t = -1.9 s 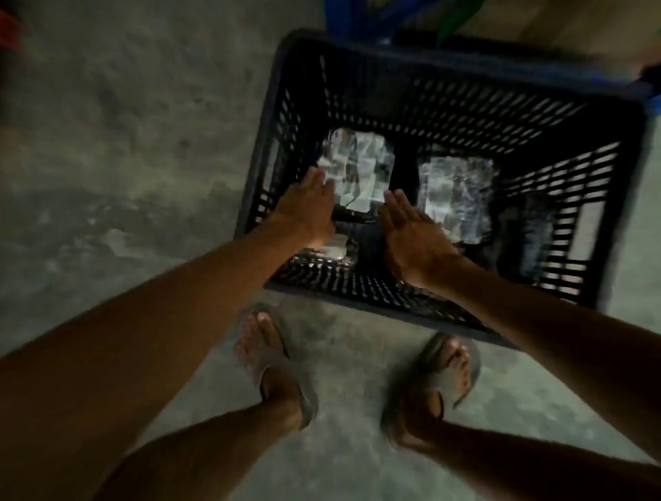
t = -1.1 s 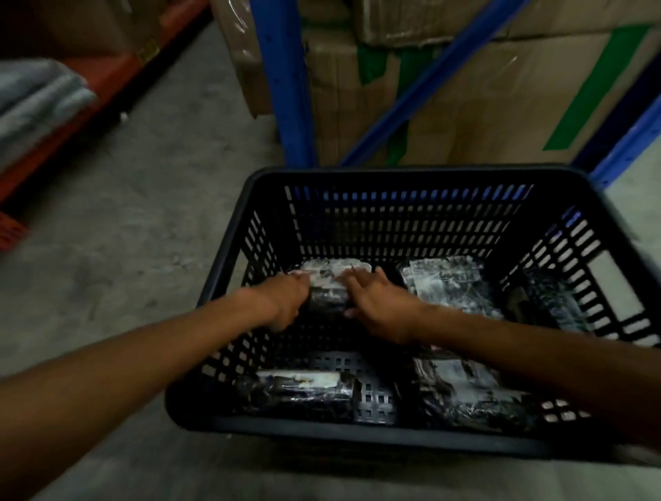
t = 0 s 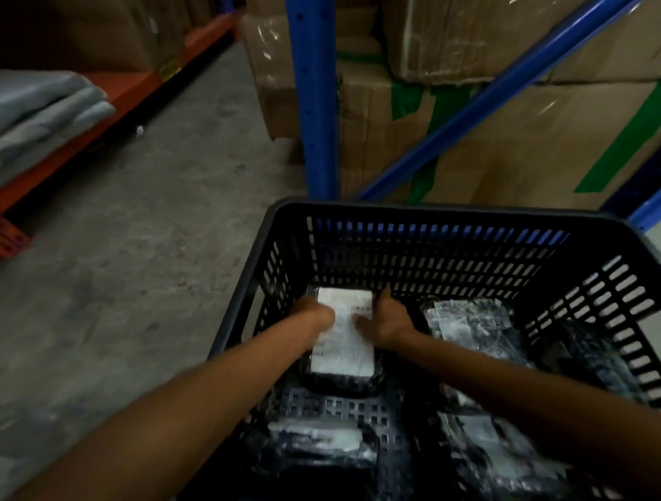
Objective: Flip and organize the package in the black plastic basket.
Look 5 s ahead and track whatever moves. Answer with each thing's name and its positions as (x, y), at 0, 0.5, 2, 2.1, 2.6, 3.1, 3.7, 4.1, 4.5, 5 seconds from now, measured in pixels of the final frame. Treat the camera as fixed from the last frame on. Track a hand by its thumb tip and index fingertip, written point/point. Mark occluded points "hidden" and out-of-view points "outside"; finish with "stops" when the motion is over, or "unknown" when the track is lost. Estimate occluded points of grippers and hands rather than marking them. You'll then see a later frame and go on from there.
black wrapped package with white label: (344, 337) (343, 355) hidden hidden hidden hidden hidden hidden hidden hidden
black wrapped package with white label: (318, 446) (324, 443) (348, 325) (349, 325) (341, 366) stops
black wrapped package with white label: (475, 331) (475, 331) (475, 331) (475, 331) (475, 331) (473, 336) (408, 303) (350, 307) (363, 306) (363, 306)
black wrapped package with white label: hidden hidden hidden hidden hidden hidden (481, 359) (481, 359) (481, 359) (462, 335)
left hand: (323, 315)/(314, 310) (275, 471)/(281, 444) (316, 323)/(292, 313) (315, 319)/(294, 313) (437, 340)/(431, 276) (451, 394)/(453, 307) (388, 273)/(365, 283) (333, 295)/(307, 275) (455, 360)/(455, 308) (428, 358)/(432, 316)
right hand: (354, 315)/(383, 285) (335, 472)/(316, 427) (345, 315)/(372, 331) (346, 316)/(370, 332) (507, 329)/(489, 301) (502, 369)/(487, 314) (421, 287)/(416, 278) (361, 293)/(369, 286) (488, 360)/(476, 324) (470, 357)/(471, 323)

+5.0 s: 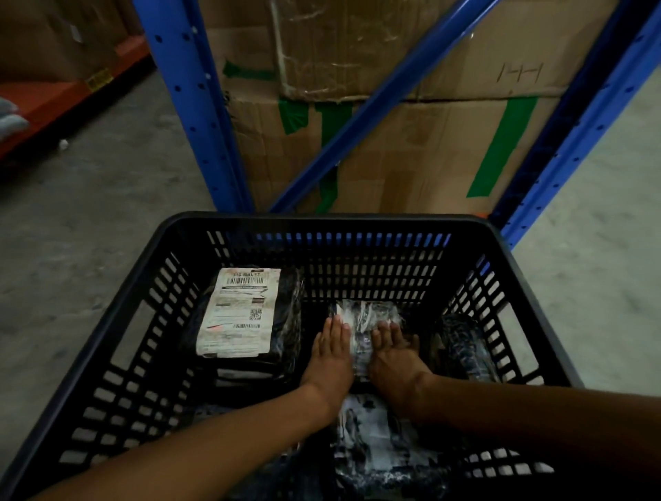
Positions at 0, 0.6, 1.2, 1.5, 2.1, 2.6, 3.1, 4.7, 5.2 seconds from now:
black wrapped package with white label: (366, 336) (372, 334) (372, 333) (362, 341) (354, 344) (354, 344) (354, 344) (354, 344) hidden
black wrapped package with white label: (384, 444) (384, 444) (384, 444) (384, 444) (384, 444) (378, 443) (382, 350) (352, 336) (352, 336)
black wrapped package with white label: (465, 351) (465, 351) (465, 351) (465, 351) (465, 351) (465, 351) (465, 351) (461, 389) (448, 377)
left hand: (338, 361)/(343, 319) (340, 352)/(360, 307) (354, 304)/(343, 320) (336, 324)/(316, 304) (354, 401)/(339, 351) (354, 468)/(351, 436) (329, 277)/(328, 319) (460, 452)/(443, 416) (373, 327)/(382, 357)
right hand: (377, 356)/(381, 323) (394, 364)/(388, 325) (380, 260)/(394, 281) (362, 337)/(380, 305) (380, 403)/(382, 384) (414, 484)/(427, 485) (408, 280)/(404, 298) (464, 393)/(455, 385) (448, 268)/(444, 300)

